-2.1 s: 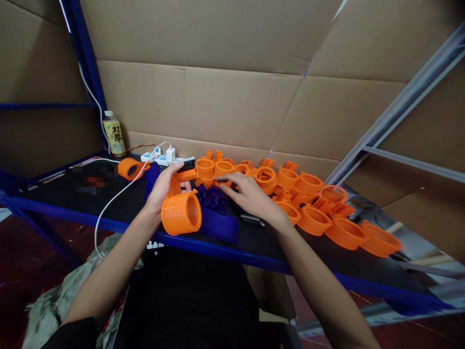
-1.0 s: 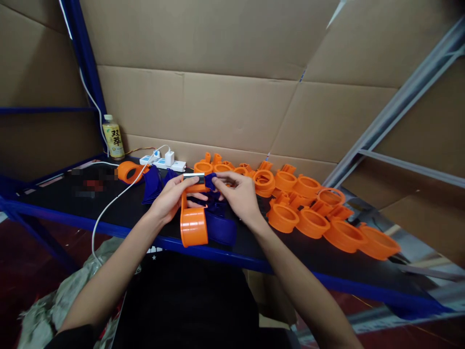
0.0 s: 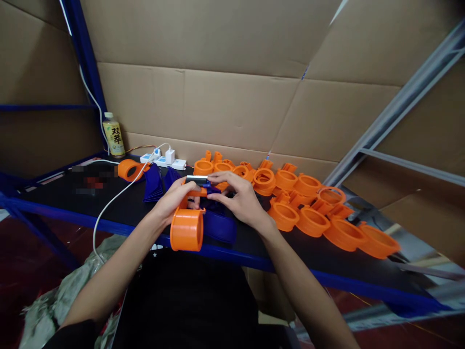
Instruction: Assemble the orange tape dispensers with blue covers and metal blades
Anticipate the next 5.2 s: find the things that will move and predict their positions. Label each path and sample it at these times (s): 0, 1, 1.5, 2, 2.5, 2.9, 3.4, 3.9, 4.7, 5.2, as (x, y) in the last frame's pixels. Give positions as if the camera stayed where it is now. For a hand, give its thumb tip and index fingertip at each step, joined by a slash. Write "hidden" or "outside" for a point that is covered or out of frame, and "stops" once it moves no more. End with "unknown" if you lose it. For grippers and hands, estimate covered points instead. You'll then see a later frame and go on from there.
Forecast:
orange tape dispenser body: (187, 223) (200, 214) (210, 198) hidden hidden (214, 210) (224, 217) (222, 218) (220, 207) (221, 223)
small blue side cap: (211, 187) (207, 183) (186, 170) (168, 159) (177, 164) (196, 175) (207, 183) (203, 187) (210, 224) (210, 247)
blue plastic cover: (219, 227) (219, 227) (219, 227) (219, 227) (220, 214) (227, 186) (230, 194) (227, 196) (240, 220) (240, 228)
left hand: (201, 189)/(200, 185) (192, 180)/(202, 170) (187, 166)/(195, 164) (172, 155)/(195, 160) (184, 161)/(196, 164) (203, 175)/(205, 174) (217, 187)/(210, 180) (219, 192)/(210, 179) (231, 236)/(219, 186) (222, 257)/(229, 200)
right hand: (209, 195)/(208, 181) (227, 190)/(215, 181) (219, 191)/(209, 185) (215, 202)/(214, 206) (223, 200)/(220, 200) (236, 186)/(235, 186) (241, 198)/(238, 201) (231, 209)/(229, 198) (236, 209)/(235, 195) (239, 218)/(244, 206)

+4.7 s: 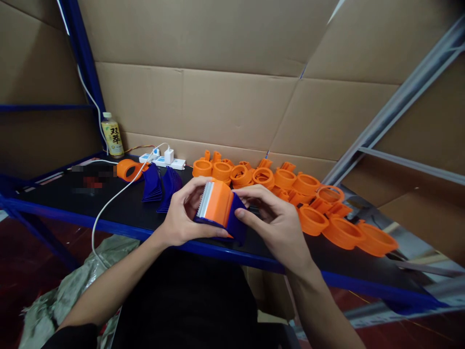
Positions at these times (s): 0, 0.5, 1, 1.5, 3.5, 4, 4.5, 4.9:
orange tape dispenser body: (217, 206) (218, 222) (216, 211) (159, 176) hidden (182, 176) stops
small blue side cap: (209, 223) (208, 246) (210, 231) (148, 153) hidden hidden hidden hidden
blue plastic cover: (237, 218) (236, 226) (232, 220) (170, 157) hidden hidden hidden hidden
left hand: (229, 235)/(217, 185) (220, 255)/(227, 199) (224, 241)/(223, 189) (158, 147)/(163, 150) (148, 147)/(160, 148) (152, 151)/(165, 151) (155, 153)/(167, 154) (157, 154)/(168, 155)
right hand: (234, 208)/(233, 194) (237, 217)/(243, 205) (234, 205)/(235, 200) (184, 199)/(166, 168) unknown

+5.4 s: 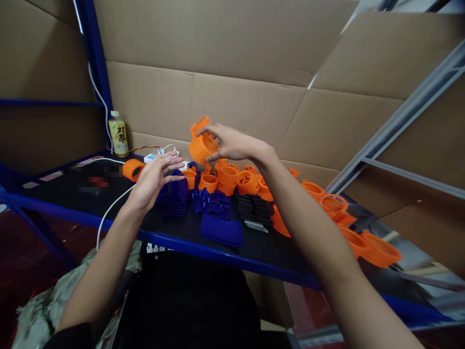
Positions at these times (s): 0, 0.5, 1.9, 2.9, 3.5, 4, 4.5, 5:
orange tape dispenser body: (203, 143) (197, 199) (212, 235) (214, 231) (215, 232) (220, 233) (227, 235) (216, 221)
serrated metal blade: hidden hidden (243, 202) (222, 188) (222, 187) (224, 189) (222, 185) (206, 174)
black roller: hidden hidden hidden hidden hidden (244, 192) (224, 191) (207, 179)
left hand: (172, 155)/(180, 154) (184, 158)/(196, 158) (227, 203)/(228, 201) (223, 193)/(226, 194) (222, 192)/(226, 194) (225, 196)/(226, 194) (227, 195)/(225, 191) (208, 179)/(213, 179)
right hand: (209, 162)/(197, 137) (220, 202)/(204, 180) (248, 207)/(247, 206) (242, 188)/(238, 187) (247, 207)/(243, 202) (248, 197)/(248, 190) (231, 193)/(226, 190) (227, 195)/(210, 189)

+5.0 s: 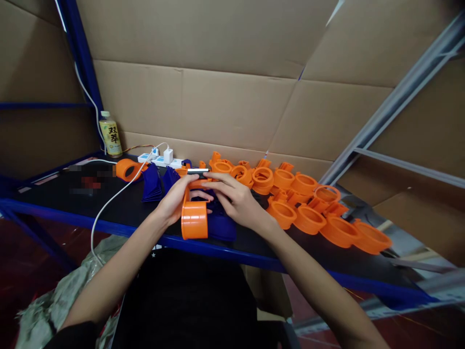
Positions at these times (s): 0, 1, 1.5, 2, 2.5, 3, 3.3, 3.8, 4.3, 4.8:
orange tape dispenser body: (194, 213) (184, 208) (199, 216) (197, 222) (191, 226) (193, 231) (196, 232) (200, 229) (208, 231) (199, 221)
serrated metal blade: (198, 171) (188, 165) (197, 173) (202, 175) (203, 178) (206, 177) (209, 177) (206, 176) (207, 174) hidden
black roller: (199, 175) (191, 169) (202, 176) (206, 180) (205, 183) (205, 183) (208, 184) (206, 182) (210, 181) (201, 173)
small blue side cap: hidden hidden (213, 175) (217, 183) (217, 189) (218, 187) (220, 189) (219, 187) (220, 184) (213, 178)
left hand: (200, 175)/(205, 175) (192, 167)/(197, 171) (203, 175)/(207, 172) (206, 178)/(214, 178) (208, 189)/(211, 188) (212, 188)/(214, 185) (214, 192)/(218, 183) (213, 185)/(216, 178) (207, 179)/(218, 176) (192, 169)/(207, 171)
right hand: (219, 190)/(202, 185) (217, 189)/(215, 189) (215, 182)/(214, 167) (217, 193)/(215, 167) (218, 197)/(211, 178) (220, 198)/(217, 184) (222, 198)/(220, 184) (221, 196)/(220, 186) (224, 193)/(219, 185) (237, 198)/(226, 188)

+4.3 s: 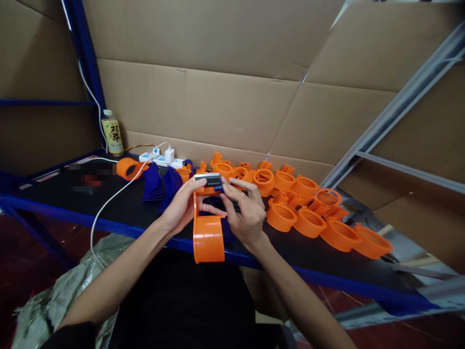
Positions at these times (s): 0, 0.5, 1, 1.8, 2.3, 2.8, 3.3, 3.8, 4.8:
orange tape dispenser body: (208, 232) (199, 221) (206, 210) (182, 191) (175, 189) (215, 208) (218, 210) (219, 212) (218, 208)
black roller: (211, 181) (202, 174) (193, 168) hidden hidden hidden hidden hidden hidden
small blue side cap: (221, 185) (214, 178) (205, 172) (156, 156) (144, 151) (196, 175) (201, 178) (199, 177) (197, 175)
blue plastic cover: (223, 229) (223, 229) (223, 229) (223, 229) (215, 220) (224, 186) (224, 190) (220, 187) (220, 186)
left hand: (208, 179)/(219, 177) (194, 169)/(208, 172) (193, 167)/(199, 169) (156, 147)/(186, 154) (141, 140)/(168, 147) (203, 171)/(203, 170) (207, 176)/(204, 172) (207, 174)/(205, 173) (204, 174)/(200, 170)
right hand: (224, 194)/(220, 186) (238, 199)/(227, 189) (221, 214)/(212, 197) (216, 211)/(213, 211) (219, 205)/(218, 206) (236, 186)/(235, 186) (234, 194)/(231, 194) stops

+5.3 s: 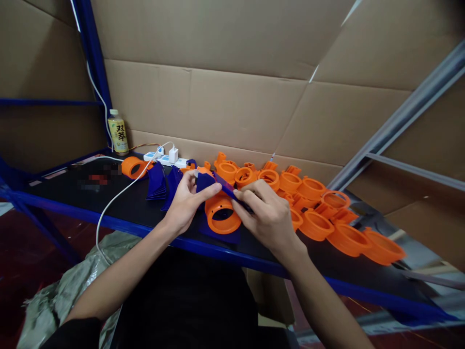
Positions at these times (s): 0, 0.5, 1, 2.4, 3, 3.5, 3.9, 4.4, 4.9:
orange tape dispenser body: (222, 209) (222, 200) (224, 206) (223, 219) (222, 230) (220, 231) (205, 191) (193, 155) (189, 161)
serrated metal blade: hidden (212, 193) (214, 201) (211, 213) (210, 224) (207, 225) hidden hidden hidden
small blue side cap: (205, 182) (213, 217) (214, 223) (214, 240) (210, 254) (205, 256) (174, 162) (188, 140) (189, 151)
blue plastic cover: (227, 189) (240, 211) (241, 219) (244, 225) (240, 237) (239, 245) (203, 169) (198, 143) hidden
left hand: (218, 182)/(207, 172) (237, 231)/(225, 183) (234, 242)/(231, 184) (233, 267)/(234, 195) (224, 277)/(242, 208) (217, 286)/(237, 209) (189, 159)/(190, 157) (159, 149)/(163, 141) (162, 151)/(169, 147)
right hand: (235, 199)/(234, 201) (239, 201)/(243, 199) (241, 205)/(249, 205) (245, 212)/(253, 211) (243, 221)/(252, 221) (245, 226)/(249, 225) (207, 216)/(209, 175) (186, 151)/(198, 147) (180, 159)/(194, 159)

